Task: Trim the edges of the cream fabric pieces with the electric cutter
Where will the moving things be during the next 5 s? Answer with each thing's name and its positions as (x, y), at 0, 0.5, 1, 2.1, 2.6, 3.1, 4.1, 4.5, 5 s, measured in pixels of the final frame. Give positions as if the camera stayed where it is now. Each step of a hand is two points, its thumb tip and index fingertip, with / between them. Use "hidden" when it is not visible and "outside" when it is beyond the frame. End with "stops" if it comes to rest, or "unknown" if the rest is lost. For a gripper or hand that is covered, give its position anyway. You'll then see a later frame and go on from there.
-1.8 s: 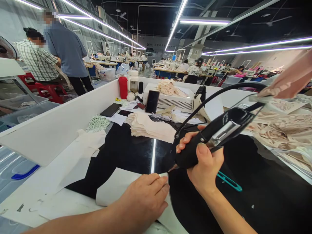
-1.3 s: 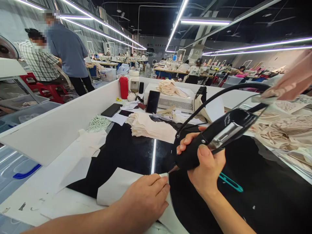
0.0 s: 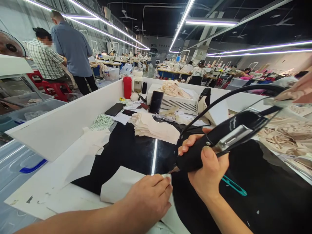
black electric cutter: (218, 141) (213, 142) (269, 166) (264, 170) (268, 169) (260, 170) (275, 181) (248, 164) (244, 163)
cream fabric piece: (131, 187) (131, 187) (130, 177) (131, 177) (131, 176) (131, 177) (133, 176) stops
left hand: (171, 199)/(171, 187) (171, 199)/(171, 187) (169, 184)/(171, 179) (180, 217)/(180, 201) (179, 215)/(178, 199) (177, 214)/(179, 199) (175, 209)/(173, 202) stops
right hand: (199, 143)/(203, 136) (194, 143)/(201, 133) (243, 166)/(243, 149) (236, 173)/(236, 154) (239, 171)/(238, 153) (230, 168)/(234, 154) (246, 179)/(244, 159) (223, 163)/(226, 147) (219, 163)/(223, 147)

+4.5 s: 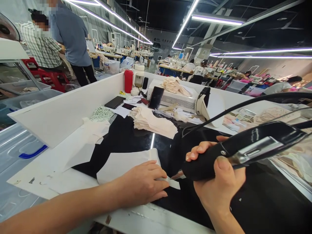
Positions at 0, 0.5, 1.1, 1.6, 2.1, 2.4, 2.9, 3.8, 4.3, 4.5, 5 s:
black electric cutter: (236, 153) (233, 153) (233, 152) (229, 151) (238, 156) (245, 160) (233, 158) (248, 164) (236, 152) (233, 148) (225, 141)
cream fabric piece: (131, 165) (130, 165) (130, 165) (130, 164) (130, 164) (130, 164) (130, 164) (130, 164) (151, 162) (154, 163) (142, 186)
left hand: (168, 196)/(168, 188) (168, 196)/(166, 188) (168, 196)/(167, 187) (167, 196)/(167, 187) (165, 192)/(164, 186) (166, 194)/(166, 186) (166, 194)/(166, 186) (166, 194)/(166, 186) (163, 174)/(160, 171) (155, 175)/(151, 175) (153, 174)/(154, 174)
right hand: (214, 152)/(219, 140) (212, 151)/(216, 140) (211, 151)/(217, 140) (209, 149)/(216, 140) (212, 153)/(221, 143) (222, 158)/(224, 145) (210, 155)/(216, 145) (222, 161)/(228, 148) unknown

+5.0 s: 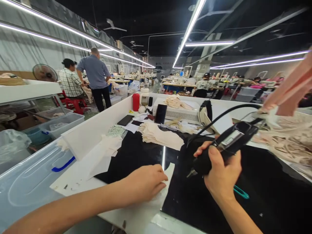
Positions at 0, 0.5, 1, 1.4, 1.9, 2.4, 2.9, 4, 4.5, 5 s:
black electric cutter: (223, 148) (216, 146) (196, 140) (195, 141) (190, 143) (191, 145) (202, 144) (196, 141) (196, 146) (196, 145)
cream fabric piece: (155, 198) (153, 193) (148, 195) (149, 195) (150, 196) (154, 191) (155, 194) (149, 198) stops
left hand: (165, 187)/(166, 187) (168, 189)/(175, 170) (161, 190)/(164, 174) (161, 189)/(163, 177) (165, 190)/(165, 177) (167, 191)/(167, 179) (170, 190)/(165, 180) (162, 189)/(161, 180) stops
right hand: (209, 143)/(217, 142) (201, 143)/(206, 144) (183, 140)/(189, 139) (181, 140)/(188, 139) (176, 143)/(183, 142) (177, 144)/(184, 140) (187, 141)/(195, 137) (182, 141)/(187, 142) (182, 146)/(186, 145) (182, 145)/(187, 144)

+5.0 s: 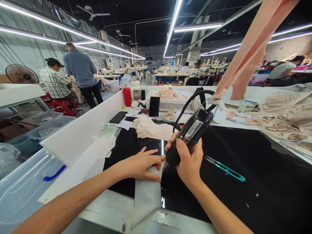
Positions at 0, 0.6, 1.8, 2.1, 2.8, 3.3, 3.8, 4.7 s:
black electric cutter: (189, 136) (189, 142) (194, 147) (196, 147) (199, 144) (200, 146) (217, 155) (197, 133)
cream fabric piece: (148, 194) (147, 194) (151, 197) (145, 190) (147, 185) (145, 182) (148, 183) (150, 187)
left hand: (158, 183)/(158, 174) (160, 184)/(158, 174) (155, 184)/(155, 183) (151, 181)/(156, 183) (147, 179)/(154, 178) (146, 165)/(155, 164) (148, 167)/(157, 165) (149, 169)/(157, 167)
right hand: (175, 138)/(179, 137) (175, 145)/(178, 140) (177, 147)/(184, 142) (180, 146)/(188, 140) (180, 144)/(189, 139) (183, 147)/(191, 140) (195, 157)/(202, 146) (180, 135)/(190, 127)

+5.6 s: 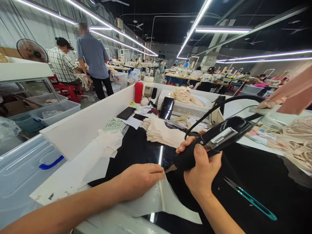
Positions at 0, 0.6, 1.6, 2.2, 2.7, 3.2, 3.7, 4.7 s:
black electric cutter: (212, 142) (219, 147) (225, 153) (219, 153) (231, 159) (230, 159) (244, 164) (249, 170)
cream fabric piece: (153, 198) (153, 197) (153, 202) (153, 201) (152, 200) (152, 201) (153, 201) (151, 192)
left hand: (154, 178)/(165, 178) (154, 177)/(164, 178) (162, 187)/(165, 188) (160, 187)/(167, 188) (159, 188)/(166, 190) (158, 188)/(167, 190) (165, 195)/(170, 194) (164, 199)/(172, 200)
right hand: (192, 141)/(200, 136) (198, 147)/(205, 141) (204, 151)/(210, 145) (199, 152)/(204, 148) (210, 158)/(217, 149) (207, 159)/(212, 150) (219, 162)/(225, 152) (219, 169)/(226, 158)

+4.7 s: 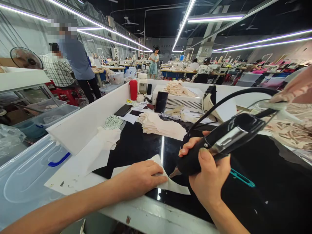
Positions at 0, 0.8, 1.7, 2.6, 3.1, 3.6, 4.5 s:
black electric cutter: (219, 143) (255, 162) (229, 151) hidden hidden hidden hidden
cream fabric piece: (149, 175) (141, 172) (140, 172) (149, 174) (158, 174) (158, 164) (166, 129)
left hand: (160, 180)/(167, 181) (169, 191)/(174, 190) (168, 189)/(173, 188) (170, 175)/(169, 172) (169, 159)/(170, 154) (151, 145)/(157, 138) (157, 116)/(155, 114)
right hand: (196, 145)/(204, 137) (222, 161)/(231, 149) (204, 149)/(213, 140) unknown

